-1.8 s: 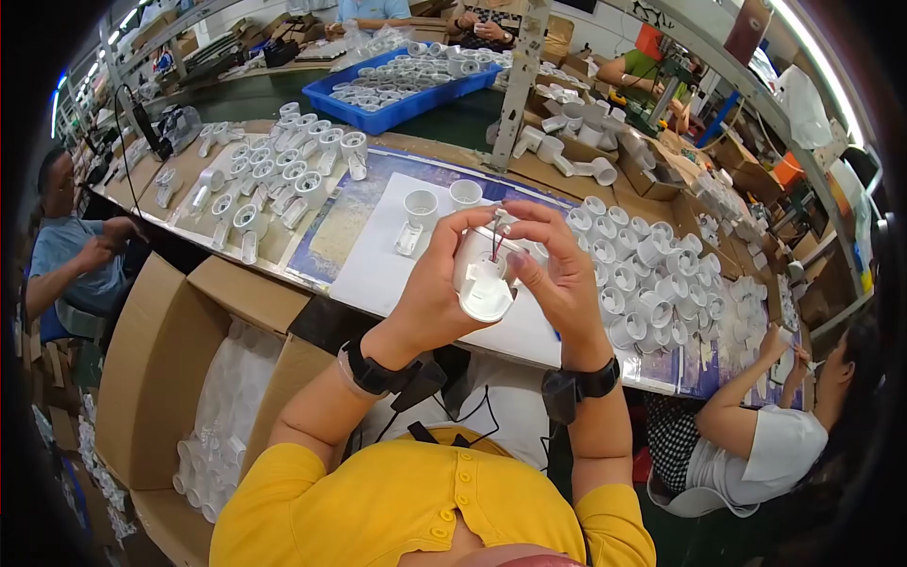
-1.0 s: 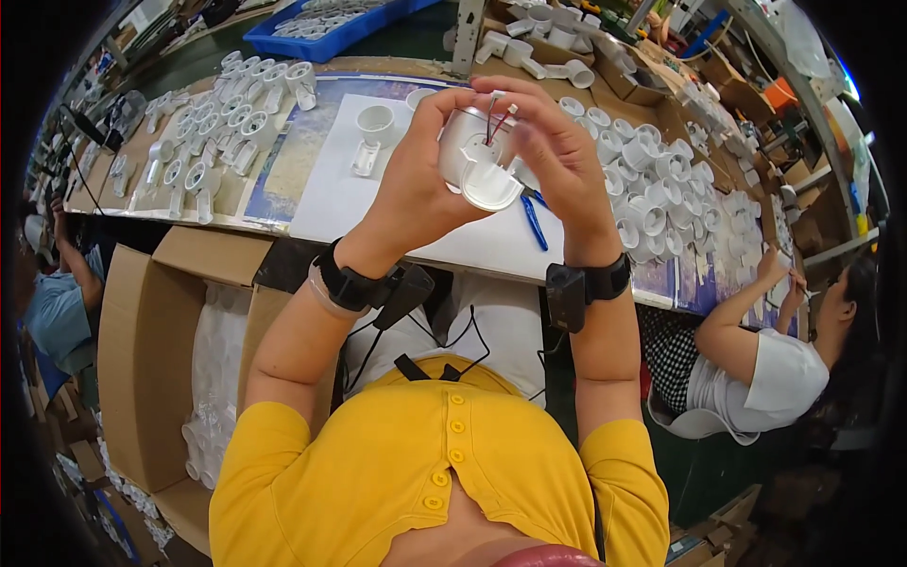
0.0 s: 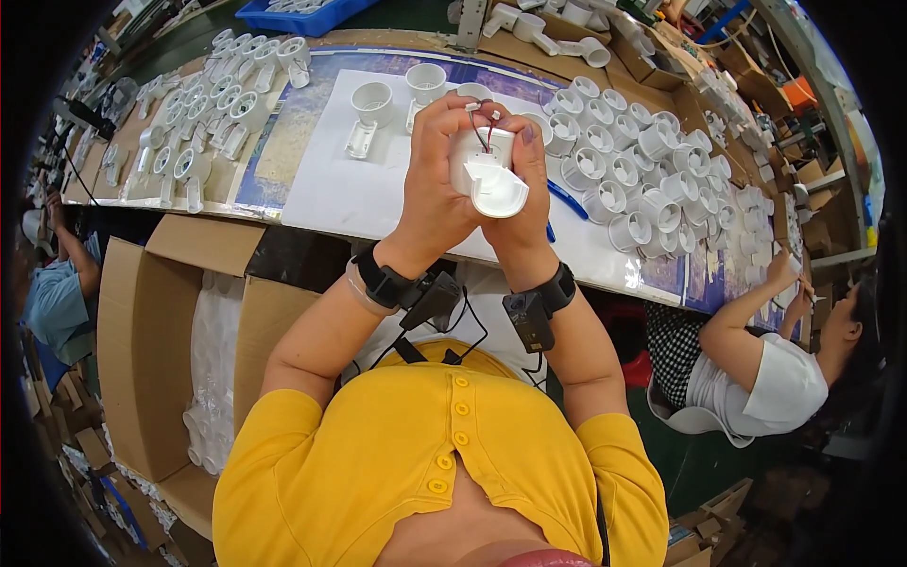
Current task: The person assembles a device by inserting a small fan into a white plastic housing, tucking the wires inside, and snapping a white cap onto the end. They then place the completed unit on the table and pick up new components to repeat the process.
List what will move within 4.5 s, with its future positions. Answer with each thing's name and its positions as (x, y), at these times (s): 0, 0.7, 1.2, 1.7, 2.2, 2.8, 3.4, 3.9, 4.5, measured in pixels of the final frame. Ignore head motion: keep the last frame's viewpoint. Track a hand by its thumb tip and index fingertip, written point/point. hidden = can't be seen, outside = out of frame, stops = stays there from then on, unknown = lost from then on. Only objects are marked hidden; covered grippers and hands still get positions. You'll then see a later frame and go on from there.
white fan housing with fan and wires fitted: (483, 164) (477, 144) (458, 138) (487, 160) (485, 151) (461, 134) (460, 166) (457, 205) (277, 104)
left hand: (509, 179)/(476, 114) (482, 152)/(461, 100) (464, 137)/(445, 96) (463, 152)/(469, 105) (467, 140)/(463, 100) (473, 174)/(419, 85) (482, 186)/(452, 120) (466, 226)/(444, 124) (281, 124)/(261, 104)
right hand: (528, 133)/(498, 125) (510, 143)/(497, 110) (488, 141)/(483, 108) (511, 133)/(504, 97) (467, 183)/(500, 113) (520, 145)/(537, 111) (470, 169)/(478, 108) (461, 214)/(476, 135) (478, 180)/(484, 131)

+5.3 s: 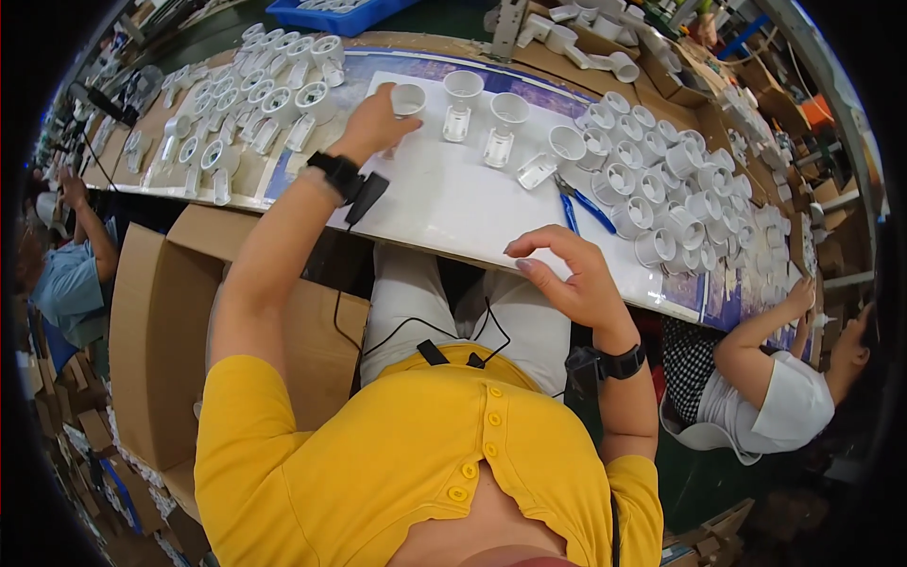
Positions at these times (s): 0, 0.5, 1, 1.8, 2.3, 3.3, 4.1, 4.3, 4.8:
white fan housing with handle: (407, 103) (528, 177) (467, 191) (550, 147) (517, 165) (539, 151) (526, 123) (520, 118) (535, 125)
small round white fan insert with wires: hidden hidden (693, 238) (636, 212) (581, 235) (619, 206) (584, 193) (576, 196) (583, 194)
left hand: (423, 126)/(398, 87) (522, 198)/(505, 122) (476, 228)/(476, 201) (575, 200)/(563, 150) (532, 201)/(529, 187) (549, 189)/(535, 132) (523, 173)/(507, 114) (518, 166)/(501, 110) (530, 175)/(516, 115)
right hand: (527, 264)/(515, 248) (542, 200)/(542, 149) (696, 231)/(715, 214) (656, 232)/(625, 196) (573, 262)/(576, 203) (606, 198)/(607, 183) (565, 185)/(566, 167) (561, 180)/(567, 171) (567, 176)/(575, 170)

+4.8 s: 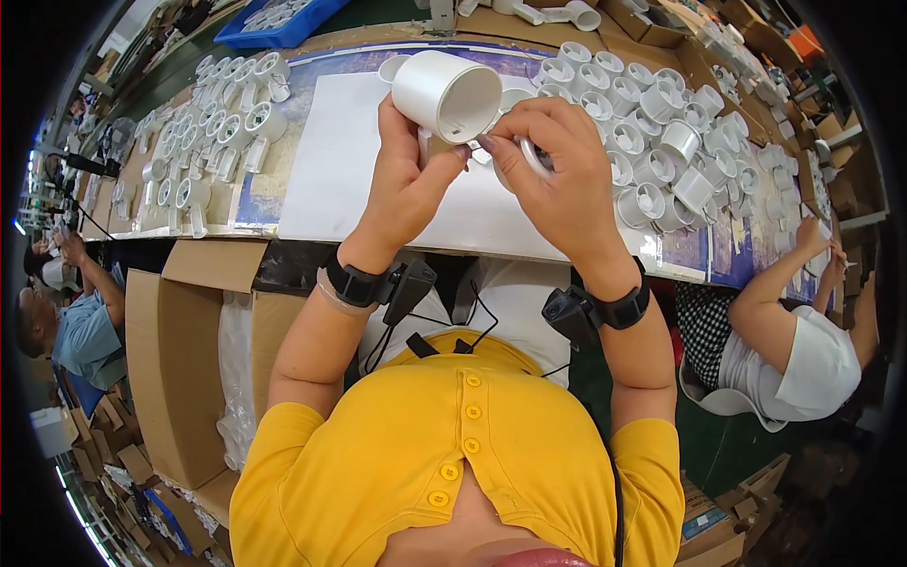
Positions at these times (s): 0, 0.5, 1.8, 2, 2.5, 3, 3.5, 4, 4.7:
white fan housing with handle: (445, 99) (440, 111) (451, 118) (447, 121) (441, 121) (435, 119) (436, 118) (428, 119) (427, 126)
small round white fan insert with wires: (523, 162) (529, 175) (524, 144) (515, 147) (504, 152) (493, 158) (469, 169) (463, 180) (465, 194)
left hand: (460, 153)/(433, 92) (452, 165)/(429, 103) (438, 166)/(422, 94) (433, 166)/(420, 92) (434, 165)/(416, 98) (436, 160)/(408, 98) (432, 158)/(409, 97) (411, 158)/(404, 96) (414, 162)/(406, 101)
right hand: (498, 146)/(506, 136) (495, 170)/(502, 156) (486, 158)/(482, 142) (487, 156)/(479, 142) (479, 155)/(475, 141) (476, 150)/(474, 135) (471, 148)/(465, 139) (470, 159)/(455, 145) (463, 161)/(446, 150)

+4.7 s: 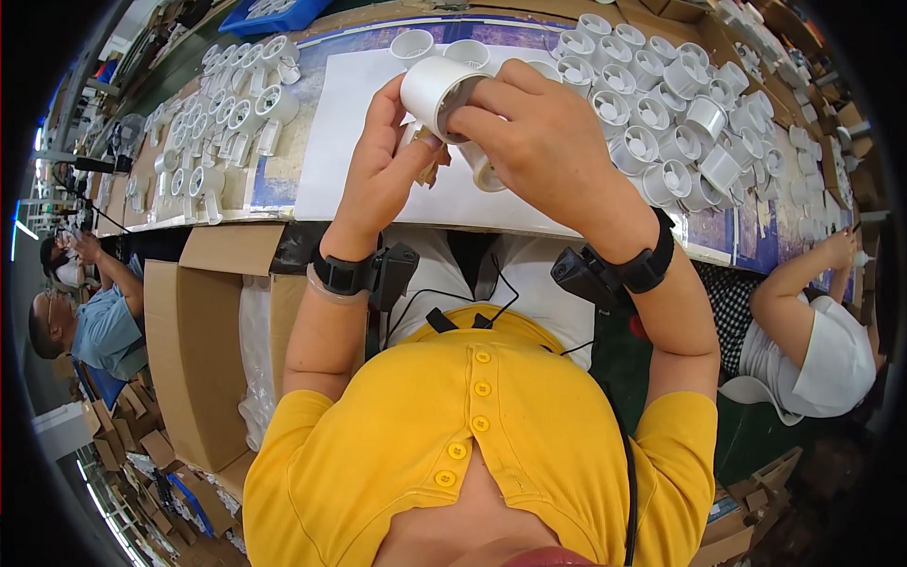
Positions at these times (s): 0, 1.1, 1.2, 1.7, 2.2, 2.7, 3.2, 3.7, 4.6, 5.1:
white fan housing with handle: (442, 99) (449, 104) (451, 104) (442, 74) (441, 85) (457, 90) (457, 81) (459, 95) (466, 112) (486, 94)
small round white fan insert with wires: (485, 169) (491, 168) (492, 166) (496, 127) (506, 122) (508, 123) (503, 123) (488, 150) (501, 183) (523, 154)
left hand: (431, 137)/(419, 75) (447, 139)/(430, 79) (448, 137)/(433, 79) (432, 106)/(427, 71) (437, 119)/(419, 74) (452, 118)/(449, 98) (450, 111)/(449, 89) (448, 135)/(428, 75) (447, 152)/(440, 81) (470, 137)/(470, 78)
right hand: (481, 134)/(463, 124) (490, 124)/(480, 112) (491, 123)/(482, 111) (466, 152)/(490, 97) (497, 152)/(472, 102) (482, 145)/(466, 121) (487, 130)/(484, 122) (500, 137)/(488, 131) (485, 140)/(471, 127) (514, 150)/(498, 133)

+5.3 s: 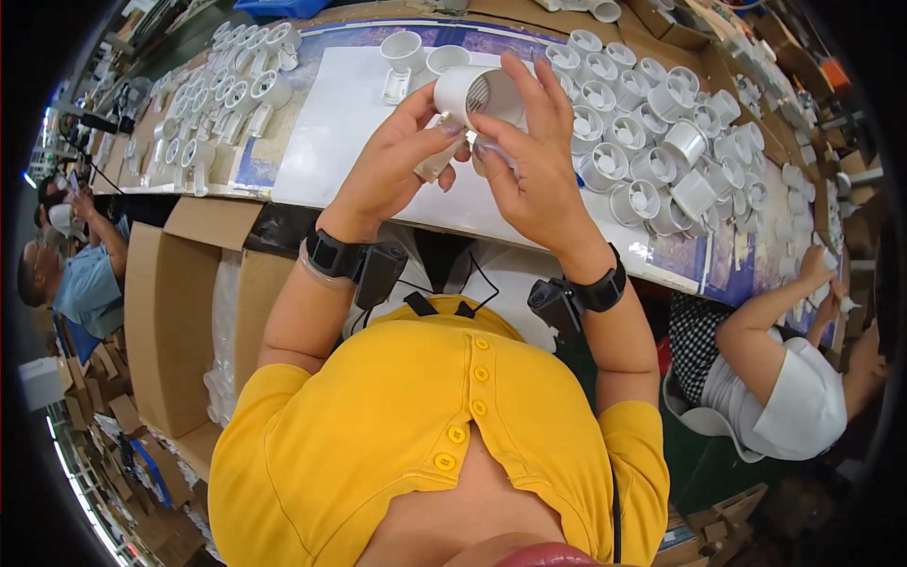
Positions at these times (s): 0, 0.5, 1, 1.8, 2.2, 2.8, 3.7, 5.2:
white fan housing with handle: (475, 101) (419, 88) (410, 120) (403, 128) (403, 129) (421, 166) (417, 191) (446, 163)
small round white fan insert with wires: (490, 157) (465, 137) (424, 109) (426, 109) (419, 115) (429, 154) (426, 182) (452, 121)
left hand: (451, 130)/(462, 83) (397, 122)/(406, 81) (397, 147)/(414, 112) (406, 156)/(394, 139) (403, 153)/(395, 140) (413, 191)/(409, 183) (403, 211)/(392, 203) (432, 113)/(471, 110)
right hand: (488, 149)/(473, 125) (455, 166)/(478, 99) (440, 140)/(398, 75) (428, 141)/(411, 69) (420, 145)/(403, 75) (438, 175)/(403, 132) (440, 198)/(399, 165) (462, 129)/(435, 93)

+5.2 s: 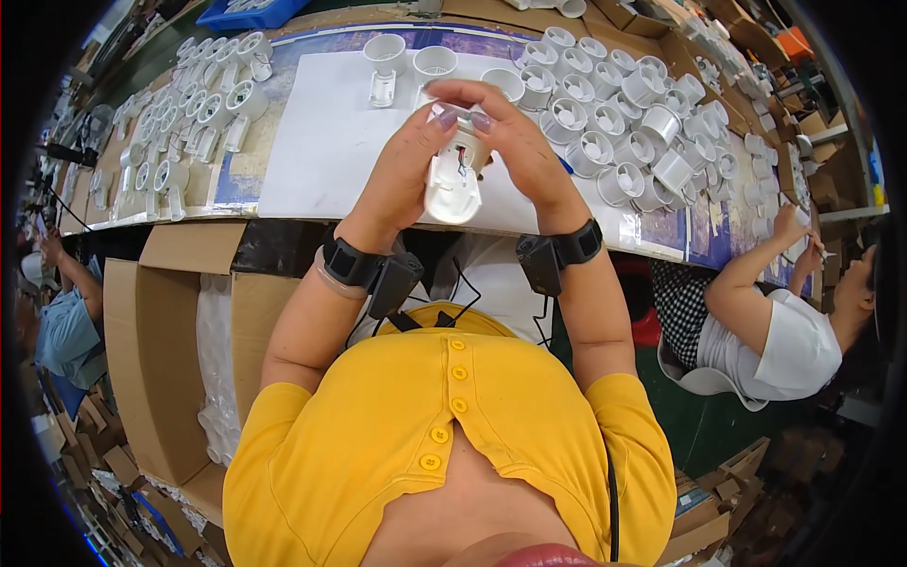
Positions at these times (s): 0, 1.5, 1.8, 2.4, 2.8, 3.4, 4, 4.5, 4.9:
white fan housing with handle: (455, 159) (419, 129) (427, 143) (421, 154) (416, 158) (416, 152) (414, 164) (439, 158) (440, 161)
small round white fan insert with wires: (459, 118) (422, 99) (430, 111) (419, 123) (413, 126) (415, 115) (408, 131) (434, 127) (434, 131)
left hand: (441, 110)/(470, 108) (423, 106)/(415, 88) (455, 171)/(428, 84) (442, 187)/(418, 108) (439, 189)/(415, 115) (432, 167)/(413, 109) (445, 190)/(407, 115) (466, 189)/(400, 92) (461, 186)/(403, 94)
right hand: (476, 124)/(441, 91) (459, 125)/(457, 117) (471, 121)/(470, 115) (462, 121)/(464, 117) (461, 123)/(461, 114) (446, 133)/(449, 123) (479, 80)/(449, 87) (434, 119)/(409, 123) (426, 119)/(410, 122)

